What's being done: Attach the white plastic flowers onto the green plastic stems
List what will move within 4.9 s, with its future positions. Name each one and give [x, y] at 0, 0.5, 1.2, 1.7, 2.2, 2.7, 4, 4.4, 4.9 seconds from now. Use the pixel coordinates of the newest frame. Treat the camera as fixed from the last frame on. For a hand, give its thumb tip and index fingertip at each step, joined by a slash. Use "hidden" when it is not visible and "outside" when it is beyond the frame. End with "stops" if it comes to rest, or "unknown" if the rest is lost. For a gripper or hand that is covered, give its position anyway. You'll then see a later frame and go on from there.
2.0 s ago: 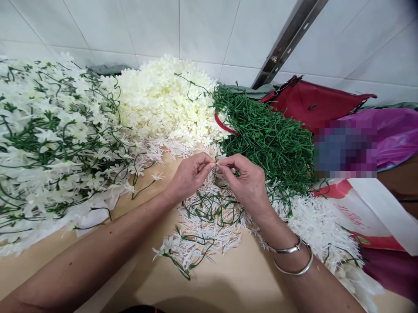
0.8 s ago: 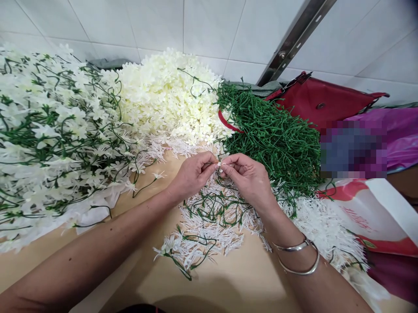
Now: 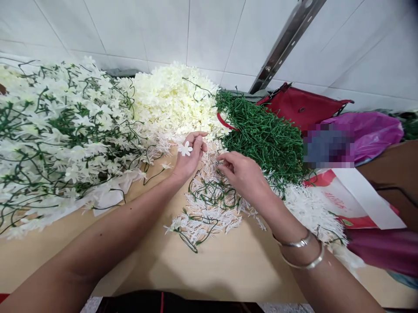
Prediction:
green stem with white flowers: [189, 147] [196, 152] [195, 154] [198, 153] [191, 144] [201, 142] [247, 218] [215, 205] [192, 159]
left hand: [202, 137]/[207, 137] [211, 143]/[213, 143] [224, 155]/[228, 150] [226, 167]/[224, 171] [214, 141]/[216, 146] [204, 128]/[206, 126] [288, 238]/[274, 238] [255, 220]/[245, 223] [223, 158]/[215, 161]
right hand: [221, 166]/[215, 164] [226, 149]/[226, 149] [228, 74]/[237, 63] [239, 62]/[238, 58] [230, 135]/[233, 139] [222, 161]/[220, 164] outside outside/[312, 5] [264, 81]/[266, 80]

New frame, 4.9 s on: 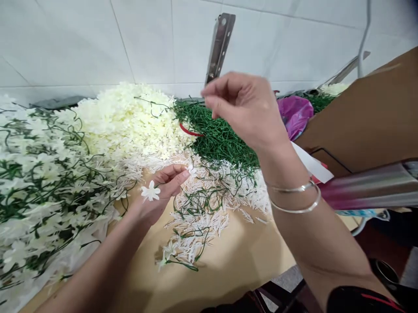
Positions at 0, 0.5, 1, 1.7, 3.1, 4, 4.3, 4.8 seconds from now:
green stem with white flowers: [165, 183] [165, 184] [174, 190] [176, 199] [175, 199] [177, 198] [168, 194] [173, 193]
left hand: [193, 173]/[187, 175] [189, 178]/[186, 178] [192, 181]/[195, 180] [194, 183]/[197, 178] [195, 182]/[197, 184] [199, 185]/[199, 181] [193, 179]/[193, 179] [194, 179]/[195, 177]
right hand: [204, 101]/[205, 100] [199, 179]/[198, 180] [197, 182]/[196, 180] [197, 180]/[197, 177] [198, 179]/[201, 180] [202, 181]/[203, 182] [199, 181]/[194, 182] [201, 180]/[203, 178]

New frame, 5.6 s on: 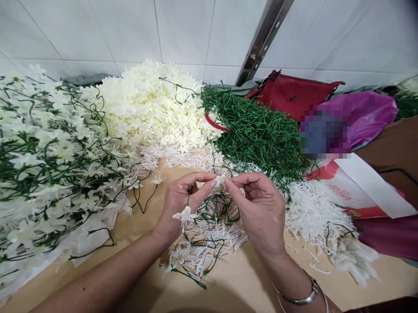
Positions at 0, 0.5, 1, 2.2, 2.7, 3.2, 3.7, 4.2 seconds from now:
green stem with white flowers: [194, 193] [193, 191] [195, 201] [209, 185] [213, 188] [208, 190] [206, 191] [201, 191]
left hand: [216, 183]/[217, 182] [218, 184]/[218, 183] [220, 187]/[222, 188] [212, 177]/[221, 170] [211, 179]/[212, 184] [218, 184]/[216, 190] [221, 186]/[219, 191] [216, 183]/[215, 190]
right hand: [226, 181]/[233, 183] [222, 182]/[229, 182] [226, 183]/[227, 179] [220, 185]/[215, 188] [237, 176]/[234, 182] [228, 181]/[224, 187] [222, 182]/[222, 187] [218, 180]/[219, 185]

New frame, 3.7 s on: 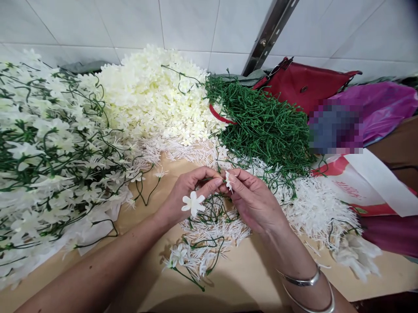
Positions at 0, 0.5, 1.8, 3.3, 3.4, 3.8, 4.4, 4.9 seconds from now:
blue-gray smartphone: [334, 129] [334, 129] [334, 129] [415, 39] outside [274, 113] [196, 164] [201, 172]
left hand: [226, 180]/[223, 186] [220, 177]/[219, 184] [140, 121]/[174, 99] [216, 176]/[219, 175] [216, 176]/[219, 175] [202, 156]/[199, 137] [165, 140]/[196, 138] [176, 143]/[197, 136]
right hand: [227, 176]/[227, 181] [223, 174]/[223, 179] [255, 168]/[241, 167] [360, 66]/outside [383, 39]/outside [306, 98]/[251, 105] [215, 152]/[201, 146] [238, 149]/[217, 130]

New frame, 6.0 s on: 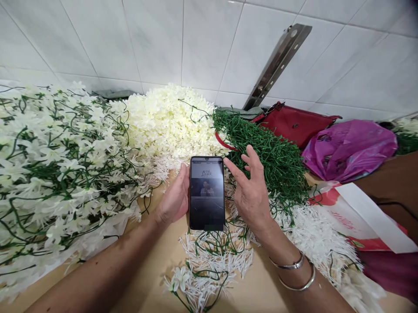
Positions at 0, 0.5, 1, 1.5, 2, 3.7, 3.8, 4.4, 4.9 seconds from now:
blue-gray smartphone: [207, 193] [208, 193] [207, 193] [207, 193] [198, 181] [341, 142] [329, 144] [351, 148] [351, 148]
left hand: [186, 162]/[205, 157] [185, 162]/[205, 157] [183, 162]/[204, 160] [183, 163]/[204, 157] [174, 156]/[197, 154] [197, 170]/[217, 171] [197, 169]/[217, 170] [196, 166]/[216, 169] unknown
right hand: [240, 178]/[227, 158] [238, 178]/[222, 160] [243, 182]/[222, 169] [229, 186]/[217, 173] [187, 210]/[216, 167] [341, 133]/[336, 138] [336, 134]/[334, 139] [301, 128]/[322, 119] [220, 192]/[214, 177]

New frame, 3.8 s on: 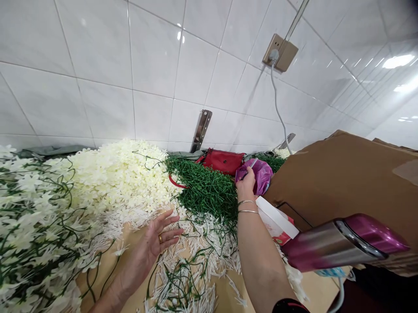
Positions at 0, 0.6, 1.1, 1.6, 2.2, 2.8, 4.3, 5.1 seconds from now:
blue-gray smartphone: [244, 173] [251, 175] [251, 175] [251, 175] [251, 175] [252, 171] [249, 173] [247, 181]
right hand: [246, 166]/[247, 169] [224, 166]/[233, 159] [175, 233]/[169, 219] [176, 235]/[172, 227] [191, 218]/[184, 208] [243, 176]/[248, 174] [241, 177]/[247, 178] [210, 188]/[210, 173]

